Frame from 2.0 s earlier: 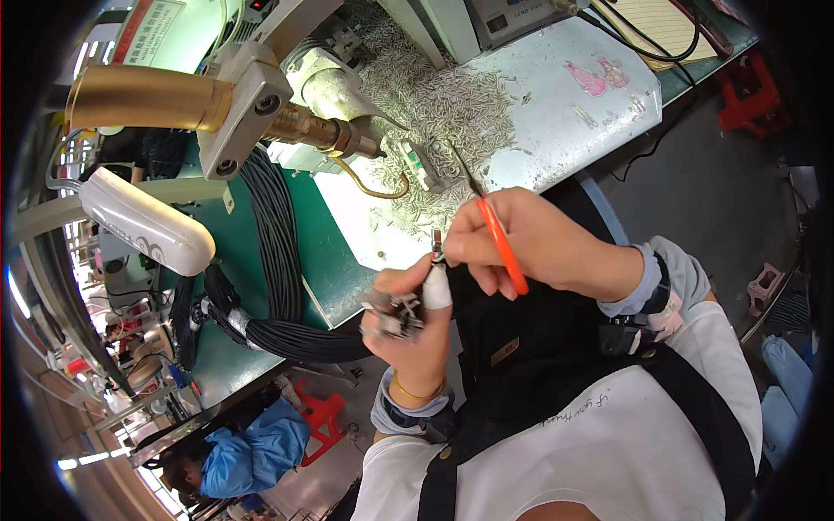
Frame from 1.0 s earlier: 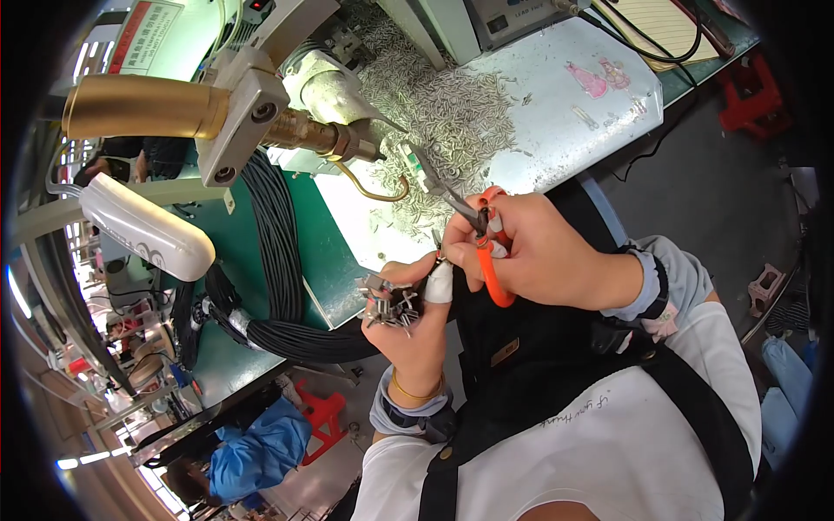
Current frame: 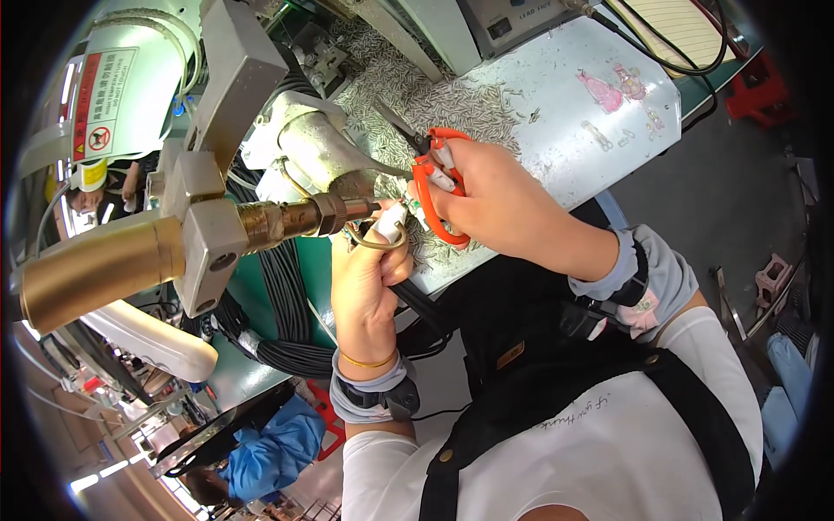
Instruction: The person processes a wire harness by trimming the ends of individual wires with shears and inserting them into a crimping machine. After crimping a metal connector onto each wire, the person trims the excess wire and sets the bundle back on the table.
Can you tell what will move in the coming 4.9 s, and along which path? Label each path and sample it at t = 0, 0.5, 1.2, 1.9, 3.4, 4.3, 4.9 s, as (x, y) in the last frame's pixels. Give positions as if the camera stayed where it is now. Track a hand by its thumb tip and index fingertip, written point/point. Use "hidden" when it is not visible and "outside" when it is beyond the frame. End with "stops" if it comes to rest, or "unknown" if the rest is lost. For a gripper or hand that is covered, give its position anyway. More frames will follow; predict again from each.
orange-handled shears: (431, 165) (433, 169) (454, 186) (495, 256) (500, 278) (499, 287) (431, 167)
bundle of black cables with metal connectors: (313, 362) (309, 358) (320, 371) (332, 387) (330, 383) (325, 376) (314, 364)
left hand: (386, 220)/(389, 205) (388, 219)/(391, 208) (397, 244)/(393, 234) (449, 321)/(447, 294) (453, 309)/(431, 303) (417, 268)/(408, 254) (389, 216)/(390, 206)
right hand: (432, 192)/(439, 187) (430, 194)/(438, 187) (433, 210)/(449, 206) (470, 288)/(453, 269) (468, 289)/(468, 284) (468, 304)/(498, 303) (429, 187)/(438, 186)

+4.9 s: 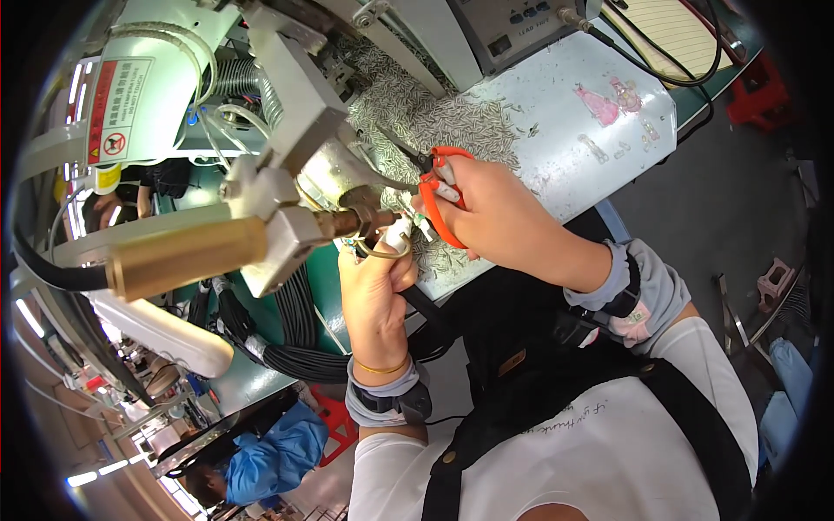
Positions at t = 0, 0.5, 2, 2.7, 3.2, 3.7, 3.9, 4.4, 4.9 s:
orange-handled shears: (434, 180) (435, 185) (514, 298) (501, 292) (478, 310) (503, 255) (442, 183) (435, 181) (454, 204)
bundle of black cables with metal connectors: (319, 367) (319, 371) (332, 384) (333, 384) (329, 382) (328, 379) (324, 372) (316, 362) (323, 374)
left hand: (394, 226)/(394, 217) (395, 233)/(391, 217) (448, 320)/(426, 305) (443, 314)/(423, 306) (431, 324)/(410, 313) (401, 243)/(402, 231) (398, 226)/(399, 213) (397, 231)/(395, 216) (404, 253)/(402, 237)
right hand: (431, 199)/(440, 198) (422, 205)/(444, 202) (472, 315)/(467, 300) (465, 307)/(466, 296) (464, 338)/(501, 312) (464, 266)/(488, 280) (430, 199)/(447, 206) (421, 199)/(444, 203) (435, 224)/(449, 222)

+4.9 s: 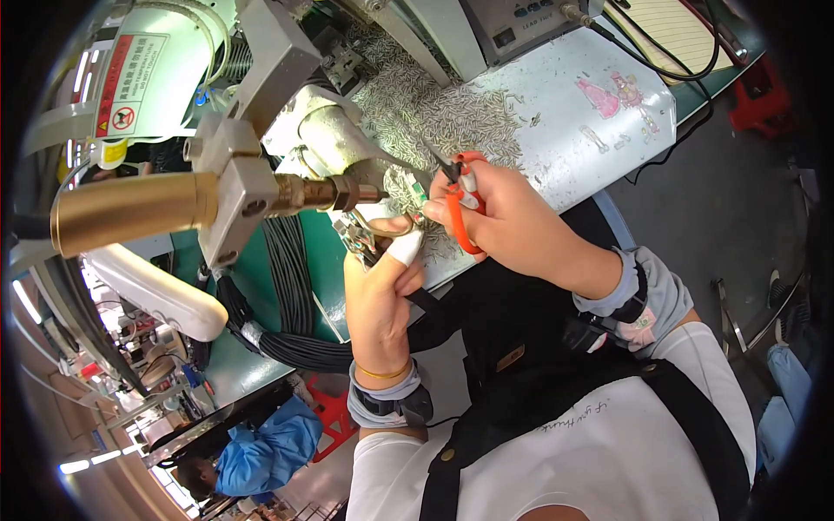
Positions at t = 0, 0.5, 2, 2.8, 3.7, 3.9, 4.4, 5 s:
orange-handled shears: (457, 189) (481, 261) (506, 288) (517, 325) (505, 272) (509, 278) (483, 295) (441, 161)
left hand: (406, 236)/(404, 221) (471, 300)/(478, 277) (465, 297)/(452, 284) (461, 312)/(455, 300) (463, 308)/(445, 291) (452, 306)/(440, 294) (441, 304)/(428, 294) (401, 210)/(401, 197)
right hand: (438, 207)/(452, 207) (460, 268)/(470, 254) (485, 278)/(482, 273) (493, 294)/(479, 292) (483, 286)/(484, 285) (481, 290)/(486, 283) (467, 316)/(503, 301) (438, 183)/(447, 187)

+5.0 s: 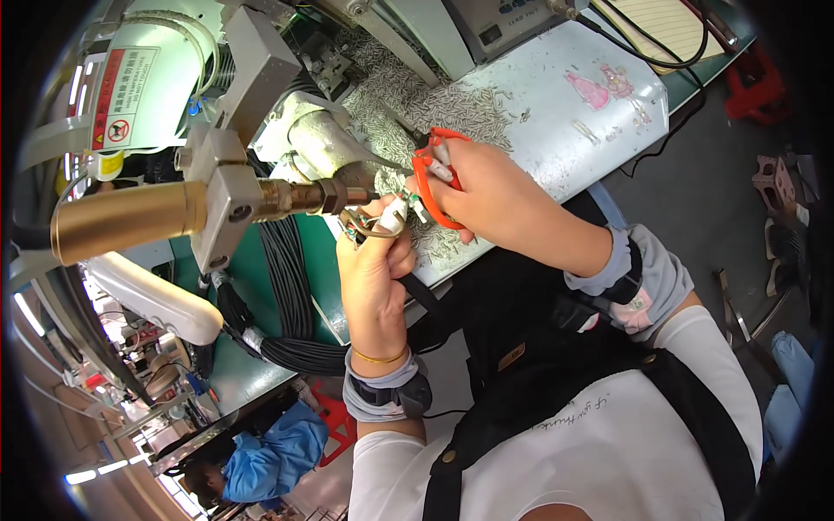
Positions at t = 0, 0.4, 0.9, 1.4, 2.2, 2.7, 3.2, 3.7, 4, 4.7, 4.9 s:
orange-handled shears: (431, 163) (428, 167) (430, 175) (461, 284) (492, 268) (502, 296) (495, 268) (481, 292) (483, 289) (426, 167) (426, 172)
left hand: (394, 212)/(393, 200) (391, 214)/(391, 204) (393, 225)/(393, 213) (461, 284)/(455, 262) (443, 299)/(439, 279) (444, 296)/(436, 280) (450, 296)/(433, 285) (435, 304)/(418, 297) (432, 291)/(419, 284) (385, 212)/(390, 204) (388, 214)/(390, 208)
right hand: (429, 185)/(438, 188) (428, 191)/(434, 189) (429, 196)/(439, 191) (464, 285)/(453, 275) (477, 276)/(461, 271) (470, 279)/(462, 275) (462, 275)/(466, 265) (473, 322)/(514, 300) (474, 309)/(506, 300) (433, 187)/(438, 189) (428, 188)/(439, 190)

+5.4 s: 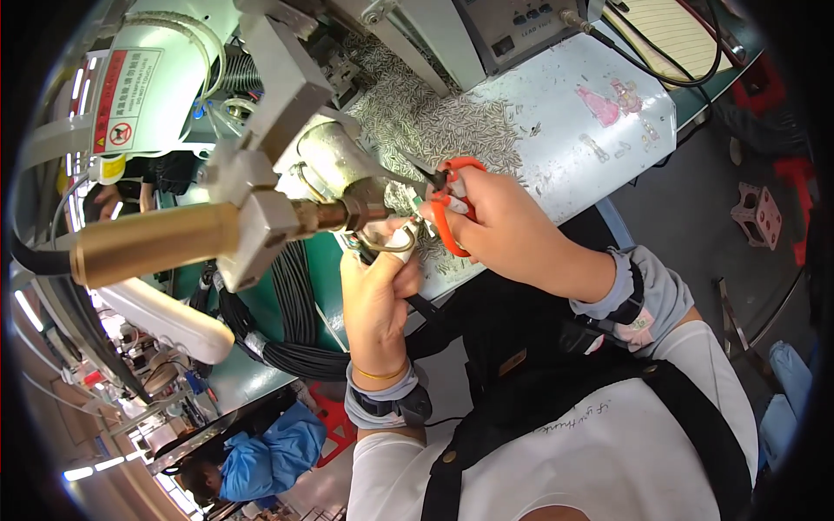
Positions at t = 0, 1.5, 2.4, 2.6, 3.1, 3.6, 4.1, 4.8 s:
orange-handled shears: (444, 193) (500, 326) (475, 312) (473, 312) (487, 286) (439, 175) (436, 175) (471, 214)
bundle of black cables with metal connectors: (319, 363) (331, 375) (329, 374) (329, 374) (329, 370) (325, 363) (319, 357) (321, 372)
left hand: (398, 235)/(403, 228) (453, 321)/(446, 306) unknown
right hand: (436, 209)/(459, 207) (472, 302)/(464, 300) (462, 339)/(498, 314) (459, 337)/(498, 314) (465, 312)/(494, 304) (436, 196)/(450, 201) (434, 199)/(444, 200) (447, 238)/(464, 235)

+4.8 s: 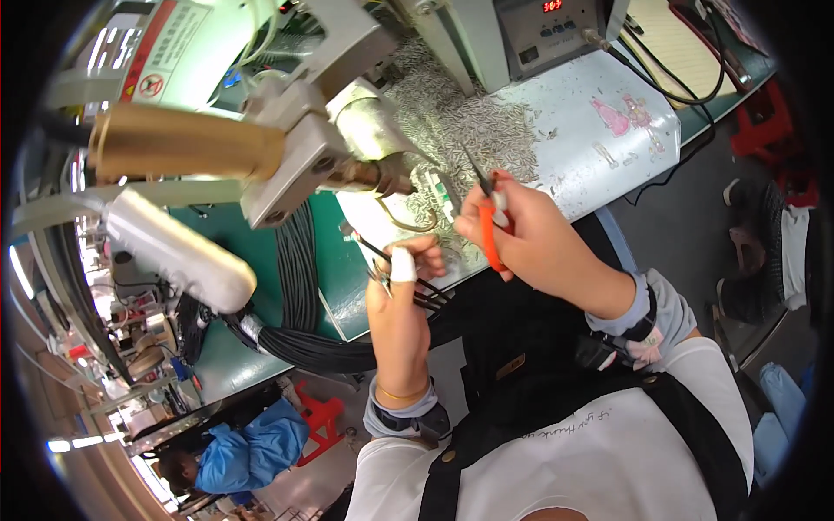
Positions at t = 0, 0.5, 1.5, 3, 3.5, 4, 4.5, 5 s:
orange-handled shears: (489, 208) (512, 285) (524, 271) (520, 279) (516, 278) (514, 275) (526, 290) (502, 291)
bundle of black cables with metal connectors: (325, 356) (326, 373) (323, 348) (314, 355) (313, 352) (313, 345) (314, 353) (302, 376)
left hand: (419, 251)/(426, 243) (465, 325)/(462, 312) (481, 296)/(465, 274) (478, 303)/(462, 287) (481, 294)/(468, 280) (474, 288)/(465, 272) (480, 301)/(474, 284) (423, 297)/(416, 285)
right hand: (464, 229)/(480, 228) (497, 299)/(491, 287) (496, 264)/(498, 262) (491, 269)/(497, 272) (487, 267)/(497, 269) (483, 267)/(491, 268) (486, 284)/(498, 283) (468, 299)/(493, 283)

